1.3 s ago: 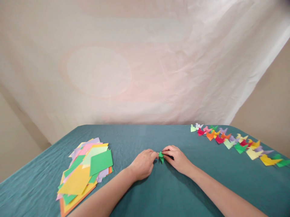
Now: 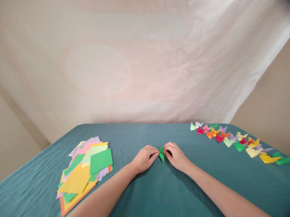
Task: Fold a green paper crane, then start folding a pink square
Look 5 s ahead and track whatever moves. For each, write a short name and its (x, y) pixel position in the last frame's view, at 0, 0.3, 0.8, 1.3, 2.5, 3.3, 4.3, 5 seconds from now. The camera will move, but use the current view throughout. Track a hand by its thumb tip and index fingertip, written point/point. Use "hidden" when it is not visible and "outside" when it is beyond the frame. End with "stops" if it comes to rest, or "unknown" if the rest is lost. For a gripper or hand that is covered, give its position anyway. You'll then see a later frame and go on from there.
left hand: (159, 154)/(163, 156) (161, 158)/(163, 155) (159, 158)/(163, 157) (163, 162)/(164, 153) (164, 168)/(164, 154) (163, 170)/(165, 157) (166, 175)/(165, 157) (166, 169)/(164, 155)
right hand: (165, 151)/(165, 154) (165, 151)/(165, 154) (165, 151)/(165, 154) (164, 151)/(164, 153) (165, 154)/(161, 155) (167, 155)/(160, 152) (173, 159)/(161, 153) (166, 159)/(163, 157)

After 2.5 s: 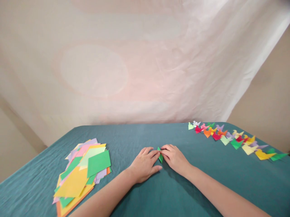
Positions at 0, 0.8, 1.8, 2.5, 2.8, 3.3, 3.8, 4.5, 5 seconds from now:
left hand: (162, 168)/(162, 154) (161, 170)/(163, 157) (164, 175)/(163, 157) (164, 169)/(162, 155) (160, 164)/(159, 156) (162, 166)/(161, 156) (163, 169)/(162, 157) stops
right hand: (163, 154)/(159, 155) (165, 155)/(158, 152) (171, 159)/(159, 153) (164, 159)/(161, 157) (165, 158)/(162, 157) (164, 158)/(161, 156) (172, 160)/(162, 159) (169, 158)/(162, 157) (172, 160)/(163, 158)

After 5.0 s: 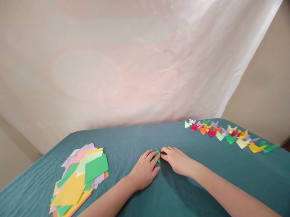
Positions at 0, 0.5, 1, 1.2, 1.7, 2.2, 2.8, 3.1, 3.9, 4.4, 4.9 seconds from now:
left hand: (160, 169)/(162, 155) (160, 168)/(162, 157) (160, 168)/(162, 157) (160, 168)/(162, 158) (160, 169)/(161, 159) (160, 169)/(162, 158) (159, 172)/(162, 159) (157, 173)/(161, 162) (157, 169)/(161, 161) (157, 169)/(161, 161) (155, 163)/(156, 156)
right hand: (169, 159)/(161, 158) (169, 156)/(158, 154) (163, 156)/(155, 152) (162, 155)/(157, 152) (160, 153)/(157, 151) (170, 154)/(156, 151) (165, 157)/(158, 155) (165, 158)/(158, 155) (164, 157)/(157, 154) (166, 159)/(158, 157) (168, 160)/(159, 158)

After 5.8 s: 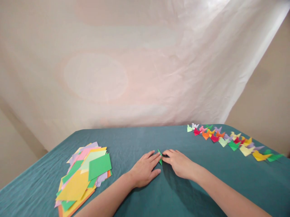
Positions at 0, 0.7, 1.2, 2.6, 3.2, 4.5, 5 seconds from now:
left hand: (161, 172)/(163, 157) (160, 170)/(163, 159) (161, 169)/(162, 162) (158, 168)/(162, 161) (159, 168)/(162, 162) (158, 166)/(162, 162) (157, 164)/(163, 160)
right hand: (171, 164)/(161, 161) (173, 164)/(161, 158) (171, 162)/(161, 160) (165, 157)/(161, 152) (163, 158)/(160, 154) (165, 159)/(159, 154) (163, 159)/(159, 156)

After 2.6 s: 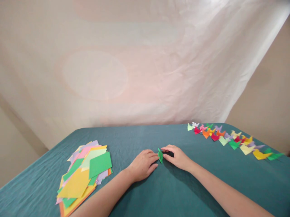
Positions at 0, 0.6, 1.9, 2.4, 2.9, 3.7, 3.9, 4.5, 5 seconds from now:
left hand: (158, 166)/(162, 160) (159, 166)/(162, 160) (158, 164)/(162, 160) (157, 162)/(163, 159) (155, 162)/(159, 149) (159, 165)/(161, 153) stops

